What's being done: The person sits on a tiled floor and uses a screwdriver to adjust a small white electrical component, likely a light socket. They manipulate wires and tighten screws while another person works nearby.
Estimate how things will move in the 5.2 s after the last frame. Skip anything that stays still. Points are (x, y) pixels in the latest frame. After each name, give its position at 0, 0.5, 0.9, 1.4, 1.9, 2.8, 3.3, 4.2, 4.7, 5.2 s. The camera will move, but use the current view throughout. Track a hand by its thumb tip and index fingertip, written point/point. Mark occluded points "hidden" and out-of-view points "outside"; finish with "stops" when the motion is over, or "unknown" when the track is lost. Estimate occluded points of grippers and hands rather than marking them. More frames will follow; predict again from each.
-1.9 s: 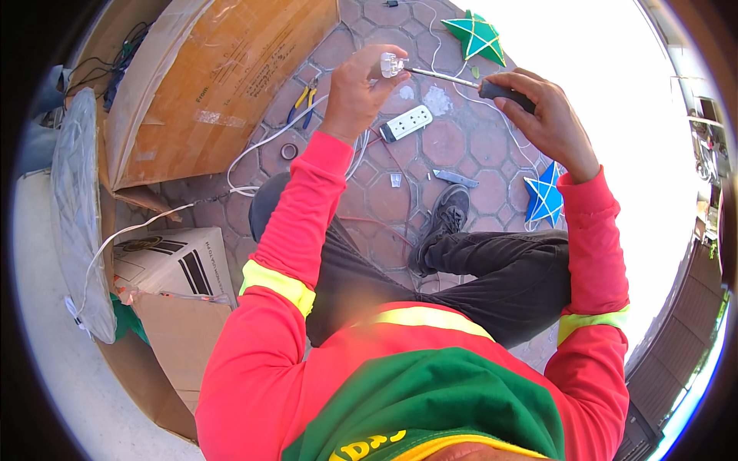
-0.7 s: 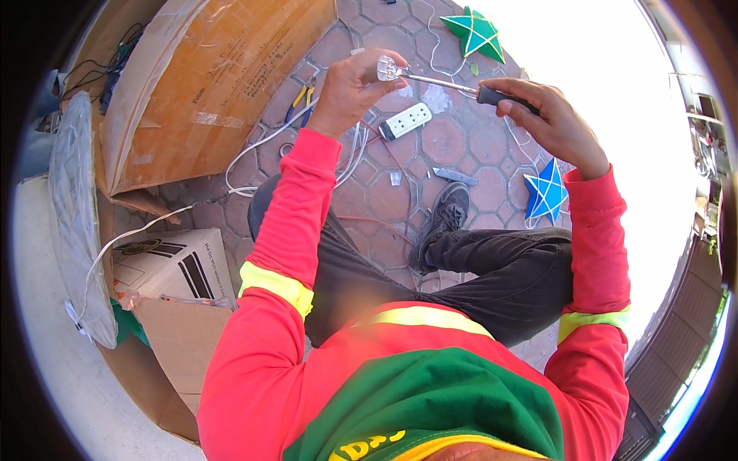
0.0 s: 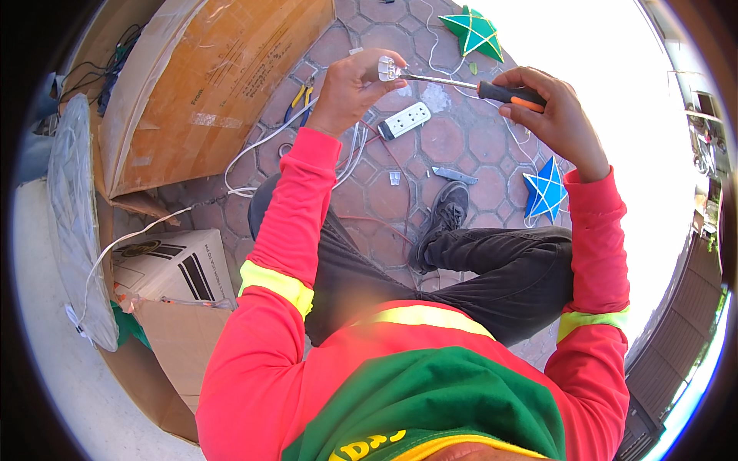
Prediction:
clear plastic electrical plug: (389, 69) (390, 69) (389, 67) (390, 68) (392, 71) (393, 70) (391, 70) (399, 77) stops
left hand: (403, 82)/(401, 65) (404, 81)/(401, 64) (404, 79)/(401, 64) (404, 80)/(401, 65) (407, 85)/(405, 68) (408, 84)/(404, 67) (407, 85)/(403, 66) (413, 90)/(412, 73) stops

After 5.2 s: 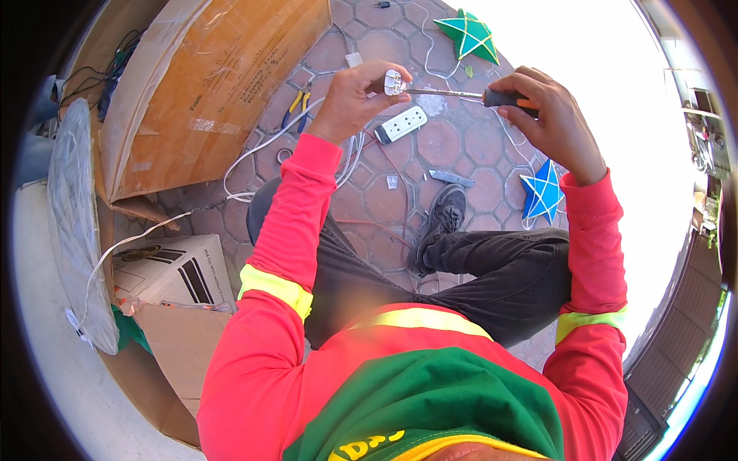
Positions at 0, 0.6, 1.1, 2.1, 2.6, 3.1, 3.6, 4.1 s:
clear plastic electrical plug: (394, 83) (432, 107) (437, 109) (426, 97) (423, 90) (431, 102) stops
screwdriver with black and orange handle: (483, 97) (458, 85) (462, 83) (462, 81) (463, 79) (452, 103) (440, 111) (442, 103)
left hand: (407, 98)/(406, 80) (445, 119)/(450, 98) (443, 121)/(447, 100) (434, 105)/(429, 80) (438, 110)/(436, 84) (432, 115)/(441, 100) (420, 115)/(433, 111) (424, 112)/(439, 102)
right hand: (503, 107)/(498, 92) (449, 108)/(453, 104) (449, 104)/(453, 111) (447, 105)/(448, 102) (449, 99)/(451, 85) (452, 113)/(451, 97) (448, 118)/(447, 103) (451, 117)/(449, 106)

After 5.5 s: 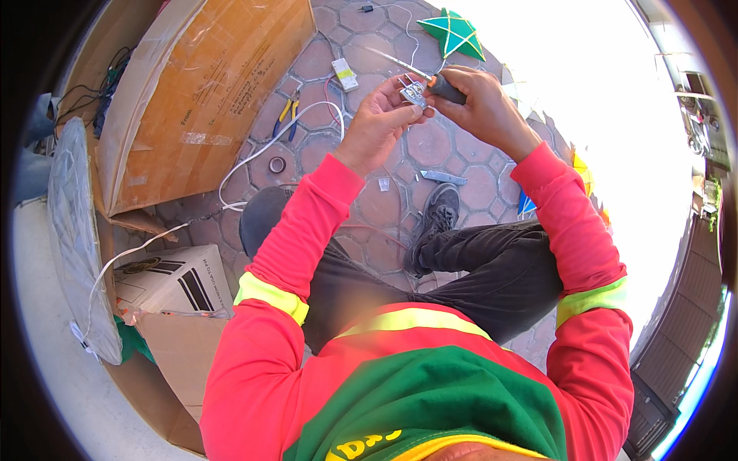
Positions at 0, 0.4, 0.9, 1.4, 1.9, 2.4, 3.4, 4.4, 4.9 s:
clear plastic electrical plug: (414, 93) (414, 93) (409, 87) (413, 89) (423, 98) (419, 96) (416, 93) (403, 81) (412, 89)
screwdriver with black and orange handle: (431, 81) (433, 80) (435, 74) (437, 76) (443, 66) (444, 66) (440, 66) (447, 57) (439, 68)
left hand: (417, 111)/(422, 81) (416, 110)/(422, 82) (415, 102)/(413, 71) (421, 103)/(417, 71) (421, 108)/(430, 81) (420, 109)/(424, 83) (418, 104)/(420, 80) (413, 94)/(402, 66) (415, 98)/(410, 78)
right hand: (436, 102)/(436, 97) (436, 101)/(437, 95) (430, 97)/(428, 84) (428, 97)/(429, 84) (431, 96)/(430, 91) (432, 93)/(432, 91) (431, 87)/(434, 87) (433, 77)/(433, 80) (424, 85)/(430, 90)

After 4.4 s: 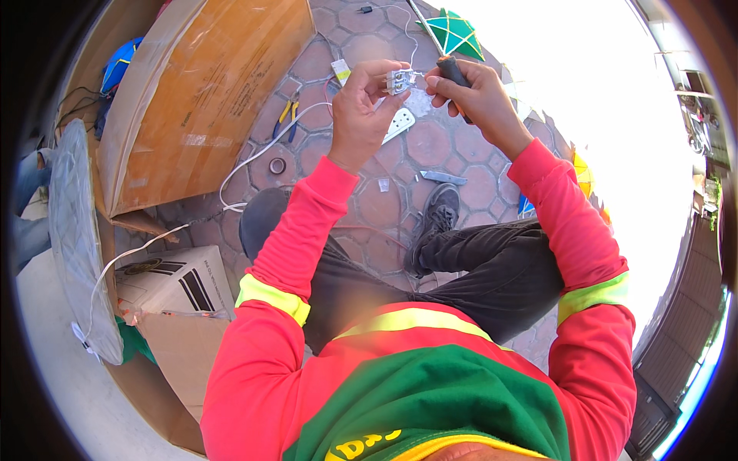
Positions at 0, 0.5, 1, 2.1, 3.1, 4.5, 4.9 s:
clear plastic electrical plug: (400, 82) (410, 90) (408, 89) (412, 95) (404, 97) (383, 96) (381, 93)
screwdriver with black and orange handle: (444, 58) (436, 68) (431, 68) (430, 65) (442, 64) (432, 69) (432, 68)
left hand: (410, 95)/(399, 67) (413, 99)/(407, 79) (413, 98)/(406, 80) (417, 104)/(408, 83) (414, 100)/(413, 83) (412, 91)/(408, 84) (411, 91)/(406, 82)
right hand: (430, 77)/(430, 81) (421, 86)/(427, 90) (418, 87)/(425, 85) (422, 85)/(427, 80) (430, 84)/(432, 90) (420, 89)/(425, 82) (419, 88)/(420, 84)

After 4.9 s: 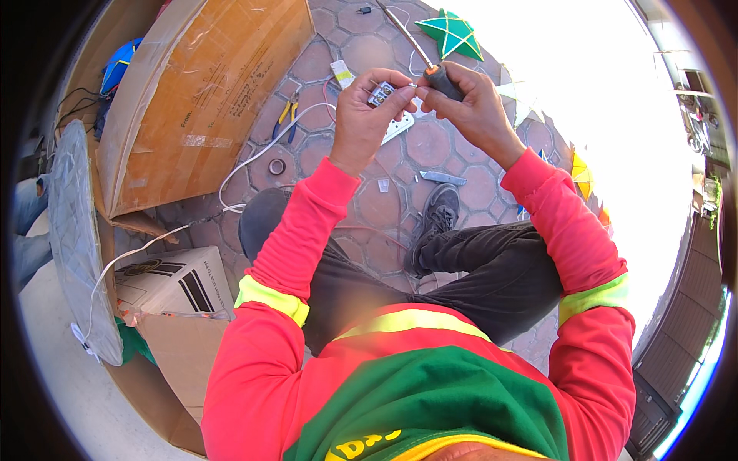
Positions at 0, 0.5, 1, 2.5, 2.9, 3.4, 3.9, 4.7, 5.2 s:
clear plastic electrical plug: (381, 93) (389, 101) (386, 97) (402, 82) (402, 83) (407, 87) (406, 89) (403, 82) (398, 87)
left hand: (410, 91)/(406, 82) (416, 107)/(415, 97) (417, 100)/(409, 90) (412, 94)/(413, 66) (414, 97)/(411, 67) (421, 103)/(416, 68) (420, 104)/(414, 65) (414, 98)/(408, 60) (409, 104)/(403, 66)

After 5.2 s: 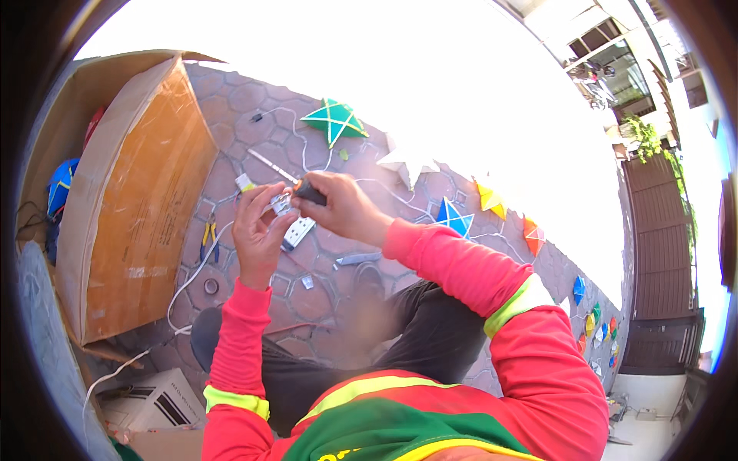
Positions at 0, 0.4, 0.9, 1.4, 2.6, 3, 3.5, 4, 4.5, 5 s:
left hand: (294, 215)/(280, 185) (290, 212)/(281, 185) (287, 212)/(277, 188) (282, 206)/(273, 181) (266, 201)/(267, 179) (272, 203)/(270, 179) (290, 215)/(277, 184) (295, 222)/(285, 192) (296, 224)/(289, 198) (294, 218)/(287, 195)

